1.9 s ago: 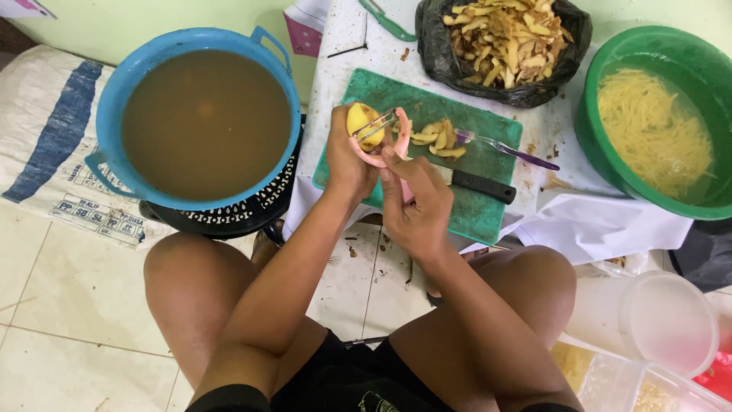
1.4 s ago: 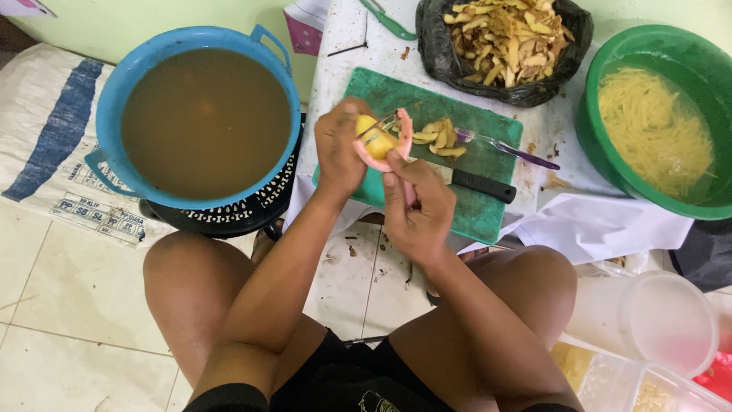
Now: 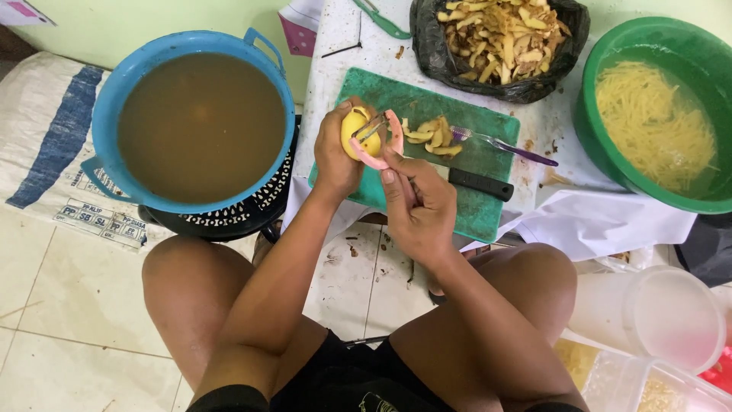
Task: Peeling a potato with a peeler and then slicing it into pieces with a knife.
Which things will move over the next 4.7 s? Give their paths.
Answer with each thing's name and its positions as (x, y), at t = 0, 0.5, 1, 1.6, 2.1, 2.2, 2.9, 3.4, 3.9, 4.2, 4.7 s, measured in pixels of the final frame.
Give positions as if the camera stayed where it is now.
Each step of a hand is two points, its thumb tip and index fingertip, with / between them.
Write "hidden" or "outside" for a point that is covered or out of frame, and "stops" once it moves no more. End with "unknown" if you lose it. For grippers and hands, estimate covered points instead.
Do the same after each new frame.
yellow potato: (360, 134) (382, 165) (386, 135) (413, 143) (412, 134) (410, 129) (407, 129) (413, 130) (370, 122) (365, 138) (369, 145)
pink vegetable peeler: (388, 158) (391, 142) (442, 129) (470, 112) (497, 123) (503, 122) (526, 111) stops
purple toothbrush: (504, 145) (504, 145) (504, 145) (504, 145) (504, 145) (504, 145) (504, 145) (526, 138) (526, 136) (528, 135) (489, 151)
left hand: (364, 125)/(357, 108) (377, 130)/(374, 162) (377, 101)/(380, 133) (376, 135)/(385, 116) (415, 148)/(416, 121) (409, 126)/(408, 109) (401, 127)/(413, 125) (408, 118)/(406, 132) (376, 120)/(368, 103) (365, 128)/(361, 119) (349, 129)/(364, 119)
right hand: (392, 171)/(382, 158) (405, 160)/(399, 145) (435, 135)/(443, 118) (464, 127)/(468, 108) (494, 141)/(499, 109) (501, 140)/(505, 105) (527, 131)/(528, 98) (515, 156)/(512, 140) (521, 153)/(514, 142) (513, 146)/(515, 132) (473, 181)/(483, 169)

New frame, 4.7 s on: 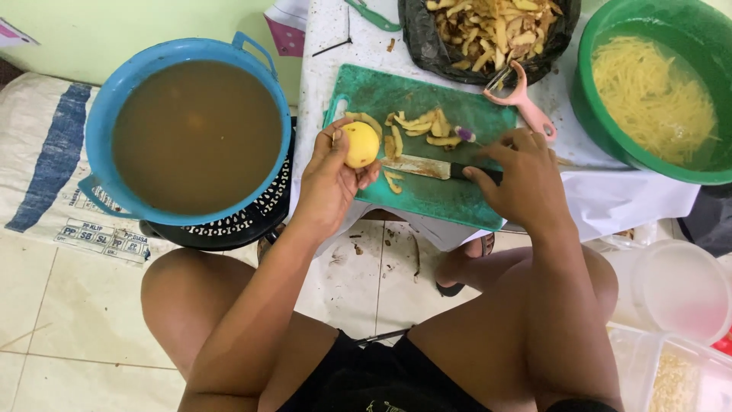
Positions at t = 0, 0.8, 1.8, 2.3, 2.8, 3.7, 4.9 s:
yellow potato: (358, 144) (357, 142) (372, 166) (373, 170) (372, 174) (310, 144) (347, 135)
black-handled knife: (450, 171) (459, 154) (392, 190) (394, 193) (390, 196) (384, 191) (399, 176)
left hand: (336, 131)/(351, 118) (362, 155)/(356, 120) (381, 196)/(380, 154) (378, 199)/(386, 165) (371, 202)/(365, 157) (316, 162)/(295, 123) (361, 148)/(339, 119)
right hand: (469, 172)/(478, 158) (489, 183)/(498, 165) (401, 211)/(393, 159) (400, 215)/(394, 157) (391, 216)/(385, 160) (408, 210)/(389, 185) (418, 200)/(404, 173)

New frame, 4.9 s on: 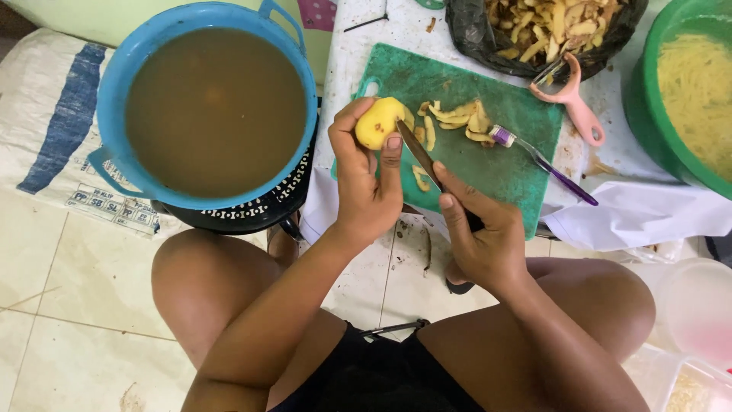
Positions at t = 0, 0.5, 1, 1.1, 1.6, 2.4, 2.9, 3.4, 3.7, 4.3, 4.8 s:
yellow potato: (380, 124) (384, 120) (414, 137) (417, 143) (424, 153) (418, 156) (419, 148) (418, 145) (425, 151) (426, 156) (424, 158)
black-handled knife: (436, 175) (442, 195) (463, 164) (455, 180) (449, 164) (445, 171) (486, 143) (482, 150) (471, 163) (445, 188) (442, 188)
left hand: (394, 139)/(372, 105) (390, 133)/(376, 93) (425, 152)/(414, 112) (429, 158)/(418, 117) (438, 174)/(426, 127) (435, 173)/(421, 134) (430, 169)/(418, 122) (419, 161)/(411, 106) (426, 169)/(424, 124) (420, 173)/(428, 134) (421, 182)/(421, 136)
right hand: (450, 200)/(438, 169) (464, 190)/(433, 171) (476, 185)/(460, 154) (466, 190)/(464, 144) (460, 185)/(447, 148) (443, 187)/(453, 139) (498, 163)/(490, 126) (487, 159)/(490, 133) (479, 177)/(476, 137) (445, 202)/(443, 155) (439, 201)/(437, 160)

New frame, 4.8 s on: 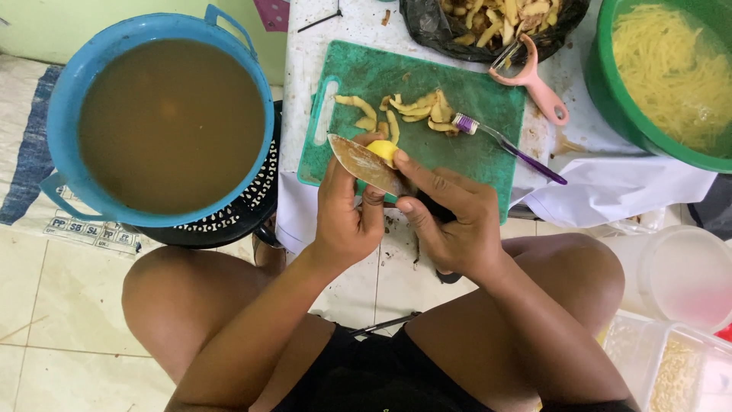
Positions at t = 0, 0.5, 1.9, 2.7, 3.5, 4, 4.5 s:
yellow potato: (382, 157) (387, 174) (383, 148) (385, 146) (380, 154) (376, 156) (388, 147)
black-handled knife: (403, 187) (410, 159) (459, 141) (415, 176) (408, 176) (407, 172) (467, 134)
left hand: (382, 182)/(378, 135) (405, 196)/(378, 147) (394, 162)/(384, 119) (391, 161)/(383, 125) (400, 173)/(376, 158) (398, 171)/(372, 150) (401, 166)/(393, 131)
right hand: (402, 200)/(394, 158) (419, 183)/(413, 145) (475, 136)/(454, 108) (413, 189)/(409, 141) (407, 185)/(399, 139) (409, 178)/(397, 143) (481, 132)/(455, 117)

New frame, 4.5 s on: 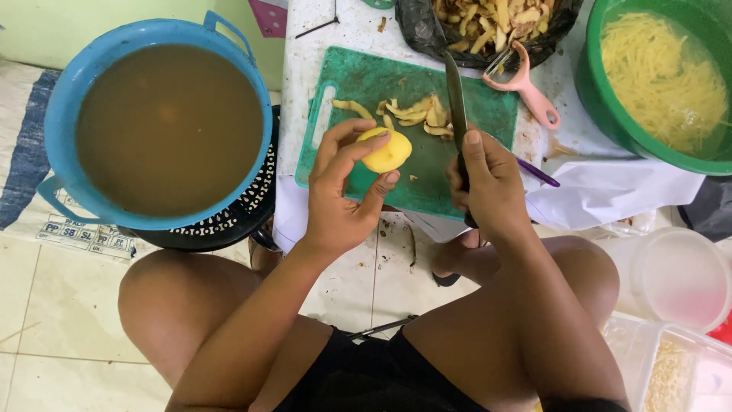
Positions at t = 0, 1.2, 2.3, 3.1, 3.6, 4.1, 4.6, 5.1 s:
yellow potato: (384, 150) (388, 148) (381, 148) (385, 151) (385, 150) (395, 163) (369, 159) (373, 162)
black-handled knife: (461, 137) (415, 182) (448, 150) (418, 182) (414, 181) (432, 159) (451, 144) (433, 152)
left hand: (396, 168)/(389, 134) (400, 171)/(372, 129) (398, 171)/(372, 123) (388, 175)/(370, 110) (389, 179)/(370, 109) (397, 184)/(388, 116) (349, 146)/(378, 122) (347, 145)/(371, 127)
right hand: (474, 135)/(449, 121) (406, 194)/(402, 148) (469, 143)/(439, 143) (413, 195)/(413, 142) (409, 192)/(398, 150) (439, 158)/(426, 130) (467, 138)/(446, 119) (442, 154)/(436, 126)

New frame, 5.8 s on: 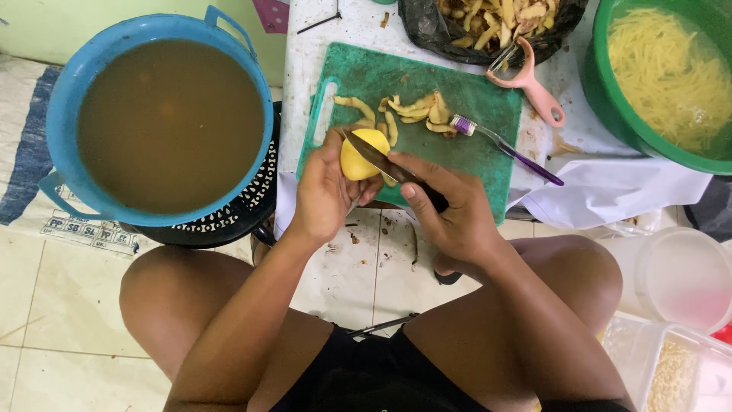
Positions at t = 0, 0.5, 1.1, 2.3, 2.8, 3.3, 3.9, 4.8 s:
yellow potato: (364, 154) (342, 136) (335, 133) (333, 132) (332, 132) (333, 134) (365, 156) (387, 174)
black-handled knife: (406, 177) (401, 178) (401, 176) (397, 180) (397, 179) (397, 179) (422, 164) (417, 178)
left hand: (331, 136)/(367, 130) (328, 141)/(337, 105) (320, 139)/(328, 101) (318, 144)/(320, 108) (321, 143)/(317, 108) (319, 140)/(322, 106) (352, 151)/(369, 126) (386, 172)/(393, 167)
right hand: (408, 185)/(393, 155) (413, 189)/(391, 161) (414, 184)/(392, 159) (405, 189)/(386, 161) (402, 187)/(386, 157) (403, 187)/(388, 161) (399, 190)/(405, 164) (410, 183)/(413, 170)

